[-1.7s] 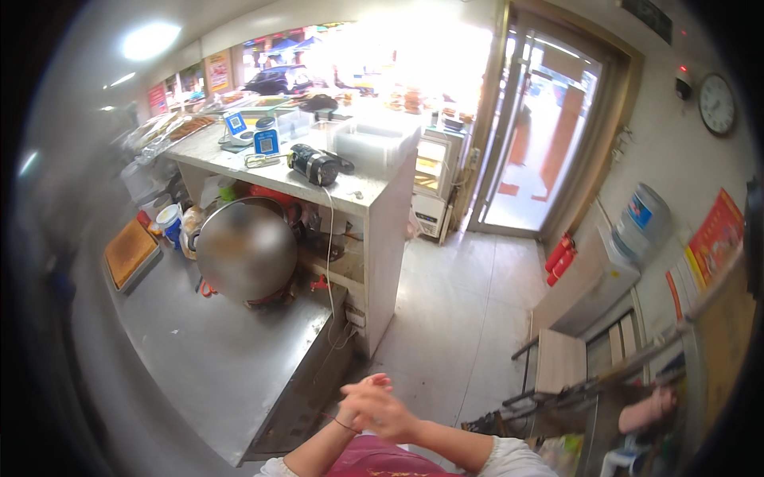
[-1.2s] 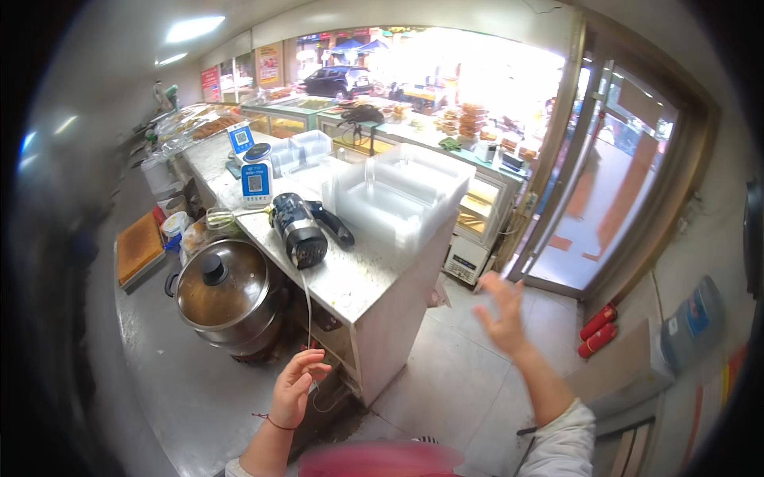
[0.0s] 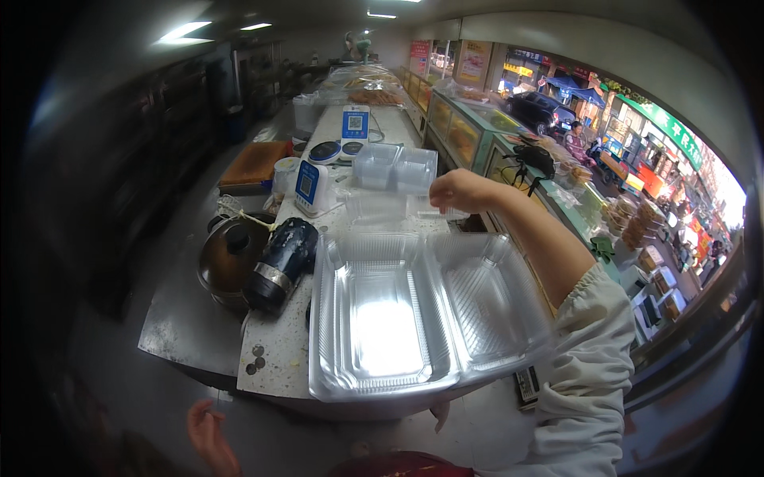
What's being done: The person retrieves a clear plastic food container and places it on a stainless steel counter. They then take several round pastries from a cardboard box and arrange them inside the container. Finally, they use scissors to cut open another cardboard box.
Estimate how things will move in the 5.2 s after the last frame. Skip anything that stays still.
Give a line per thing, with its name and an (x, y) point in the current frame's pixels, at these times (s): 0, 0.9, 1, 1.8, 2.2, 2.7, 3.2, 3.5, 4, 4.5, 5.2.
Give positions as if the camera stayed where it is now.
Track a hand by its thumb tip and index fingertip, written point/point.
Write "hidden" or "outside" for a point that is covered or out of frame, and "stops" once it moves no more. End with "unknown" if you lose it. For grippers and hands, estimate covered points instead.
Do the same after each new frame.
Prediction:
clear plastic clamshell container: (400, 211) (75, 386) (83, 396) (118, 365) (117, 331) (137, 326) (159, 336) (151, 334) (151, 333) (158, 321) (148, 329)
clear plastic clamshell container: hidden hidden hidden hidden hidden hidden (172, 320) (218, 259) (216, 274) stops
left hand: (207, 417)/(200, 401) (104, 445)/(92, 419) (101, 444)/(93, 420) (133, 391)/(127, 391) (120, 355)/(117, 342) (134, 344)/(134, 328) (142, 332)/(145, 330) (131, 333)/(136, 335) (135, 336)/(138, 338) (141, 339)/(149, 336) (140, 338)/(147, 334)
right hand: (438, 203)/(439, 205) (96, 402)/(91, 393) (109, 421)/(101, 411) (119, 396)/(113, 384) (114, 347)/(115, 346) (135, 336)/(138, 339) (159, 306)/(161, 306) (193, 272)/(196, 270) (135, 359)/(142, 357) (142, 342)/(146, 344) (139, 346)/(142, 344)

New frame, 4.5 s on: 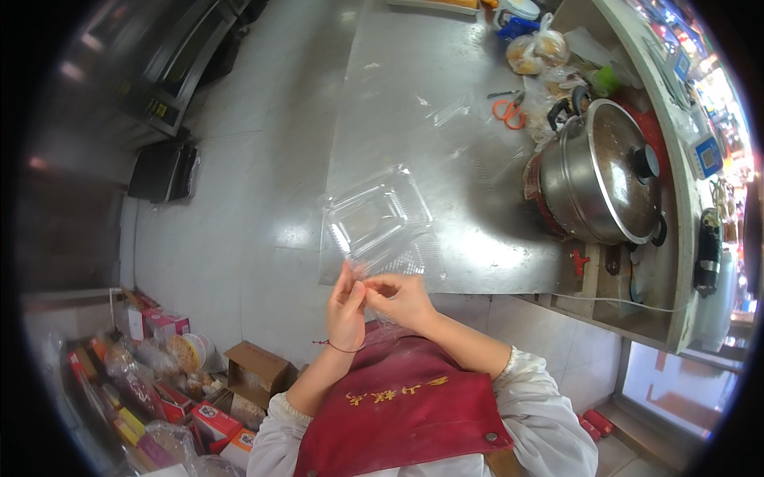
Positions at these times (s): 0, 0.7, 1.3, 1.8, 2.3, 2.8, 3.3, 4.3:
clear plastic clamshell container: (384, 236) (375, 261) (431, 279) (498, 362) (483, 424) (425, 425) (389, 408) (381, 412)
clear plastic clamshell container: hidden hidden (399, 228) (374, 206) hidden hidden hidden hidden
left hand: (358, 283)/(352, 262) (363, 286)/(362, 267) (365, 268)/(368, 248) (347, 184)/(350, 176) (475, 408)/(475, 397) (426, 416)/(420, 416) (379, 409)/(371, 408) (373, 404)/(367, 407)
right hand: (365, 291)/(365, 285) (375, 305)/(367, 292) (466, 275)/(462, 266) (486, 403)/(492, 393) (450, 434)/(458, 435) (371, 455)/(372, 458) (293, 401)/(294, 402) (290, 388)/(305, 394)

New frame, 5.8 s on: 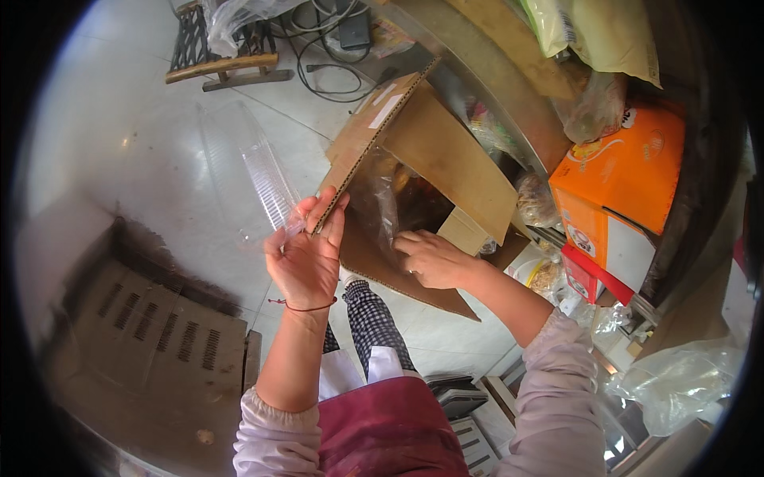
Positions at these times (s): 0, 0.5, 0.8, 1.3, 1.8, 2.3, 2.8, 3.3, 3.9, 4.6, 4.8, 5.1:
clear plastic clamshell container: (251, 173) (263, 158) (279, 149) (276, 157) (284, 166) (291, 164) (294, 165) (287, 162) (287, 165) (205, 439) outside outside
brown cardboard box with flaps: (418, 191) (410, 196) (410, 197) (399, 201) (410, 172) (409, 168) (412, 169) (411, 166) (417, 169) (405, 196) stops
stack of three round golden pastries: hidden hidden hidden hidden hidden hidden hidden hidden hidden (316, 463) outside outside
clear plastic liner bag: (384, 200) (367, 196) (371, 195) (398, 159) (373, 179) (373, 179) (373, 179) (373, 179) (373, 179) hidden hidden hidden
left hand: (282, 228)/(312, 200) (267, 213)/(307, 195) (281, 212)/(316, 196) (275, 215)/(309, 195) (286, 225)/(313, 214) (286, 226)/(322, 211) (292, 225)/(325, 216) (294, 223)/(323, 209) (292, 227)/(321, 206) (262, 450)/(245, 403) outside/(246, 461) outside/(274, 471)
right hand: (416, 273)/(413, 271) (347, 249)/(335, 251) (345, 243)/(329, 245) (455, 160)/(459, 140) (422, 167)/(407, 146) (395, 151)/(400, 147) (372, 181)/(375, 164) (371, 187)/(361, 173) (398, 174)/(389, 166) (344, 459)/(313, 433) outside outside

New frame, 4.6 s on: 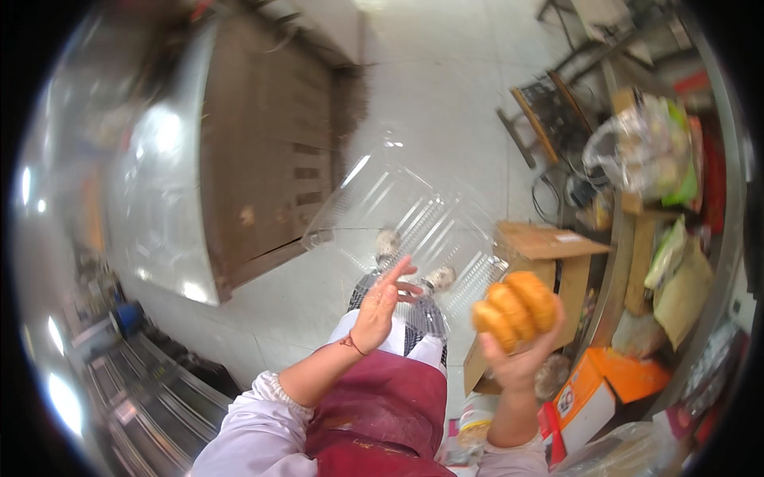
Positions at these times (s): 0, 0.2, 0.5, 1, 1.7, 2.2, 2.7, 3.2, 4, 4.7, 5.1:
clear plastic clamshell container: (406, 233) (280, 247) (233, 313) (198, 246) (199, 244) (166, 242) stops
brown cardboard box with flaps: (537, 280) (537, 280) (537, 280) (537, 280) (537, 280) (537, 280) (546, 291) (525, 287) (514, 293) (528, 284) (540, 282)
stack of three round golden pastries: (516, 310) (335, 297) (238, 324) (196, 263) (186, 266) (182, 258) stops
clear plastic liner bag: hidden hidden hidden hidden hidden hidden hidden (522, 273) (541, 275) (559, 269) (559, 275)
left hand: (395, 287)/(407, 256) (294, 314)/(316, 278) (238, 330)/(258, 311) (195, 264)/(208, 254) (211, 287)/(210, 278) (192, 303)/(176, 295) (438, 342)/(449, 328) (502, 271)/(512, 256) (504, 276)/(526, 252) (528, 278)/(546, 250) (534, 295)/(548, 269)
right hand: (483, 336)/(544, 292) (342, 321)/(354, 268) (255, 338)/(238, 296) (209, 275)/(189, 242) (206, 290)/(188, 251) (425, 308)/(451, 290) (505, 334)/(512, 318) (509, 307)/(520, 296) (529, 333)/(543, 313) (533, 245)/(545, 239) (519, 245)/(535, 240)

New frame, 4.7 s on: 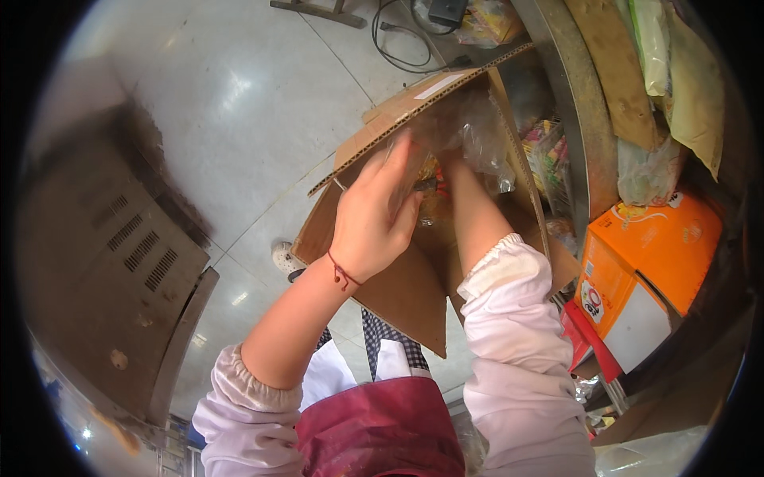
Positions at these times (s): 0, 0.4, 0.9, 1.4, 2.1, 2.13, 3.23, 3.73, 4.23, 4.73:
brown cardboard box with flaps: (418, 203) (437, 189) (418, 205) stops
stack of three round golden pastries: (117, 432) (117, 432) (117, 432) (117, 432) (107, 415) (107, 411) (130, 421) (130, 421) (112, 422) (121, 420)
pair of round golden pastries: hidden hidden (501, 216) outside (75, 396) (76, 394) (95, 397) stops
clear plastic liner bag: (460, 143) (464, 156) (446, 194) (446, 194) hidden hidden hidden hidden hidden hidden
left hand: (407, 198)/(405, 130) (432, 226)/(432, 162) (305, 318)/(291, 288) (227, 434)/(203, 429) (121, 422)/(100, 414) (121, 418)/(99, 409) (117, 406)/(100, 397) (120, 404)/(92, 395) (125, 421)/(92, 418) (146, 430)/(112, 424)
right hand: (422, 117)/(435, 99) (397, 133)/(417, 109) (499, 228)/(524, 191) unknown

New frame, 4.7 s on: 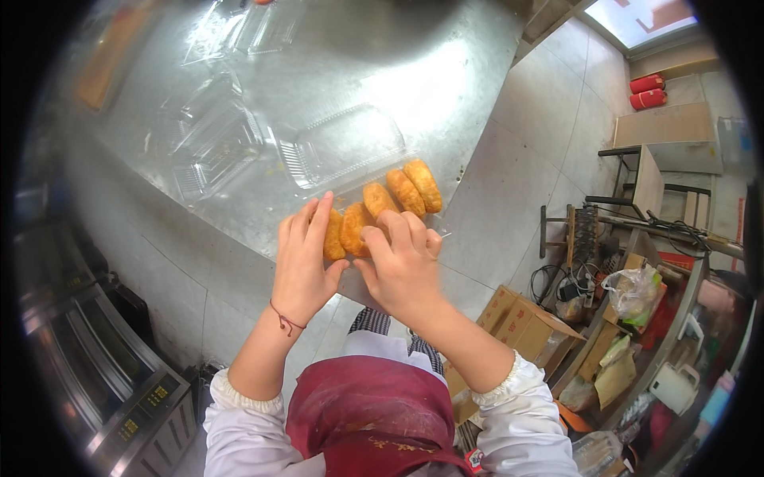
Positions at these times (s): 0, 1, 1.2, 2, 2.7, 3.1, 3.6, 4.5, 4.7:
clear plastic clamshell container: (358, 176) (366, 167) (363, 167) (362, 165) stops
stack of three round golden pastries: (356, 224) (356, 210) (359, 208) (359, 205) (370, 202) (371, 205) (377, 207) (356, 195) (361, 195)
left hand: (340, 264)/(332, 196) (339, 246)/(318, 193) (341, 242)/(321, 191) (342, 236)/(320, 185) (384, 236)/(385, 185) (386, 235)/(380, 181) (393, 238)/(385, 186) (389, 214)/(393, 175) (381, 216)/(386, 163)
right hand: (363, 261)/(365, 239) (383, 243)/(410, 190) (373, 236)/(395, 176) (405, 231)/(414, 194) (443, 215)/(423, 181) (431, 201)/(413, 198) (445, 201)/(434, 197) (402, 212)/(440, 176) (396, 226)/(435, 181)

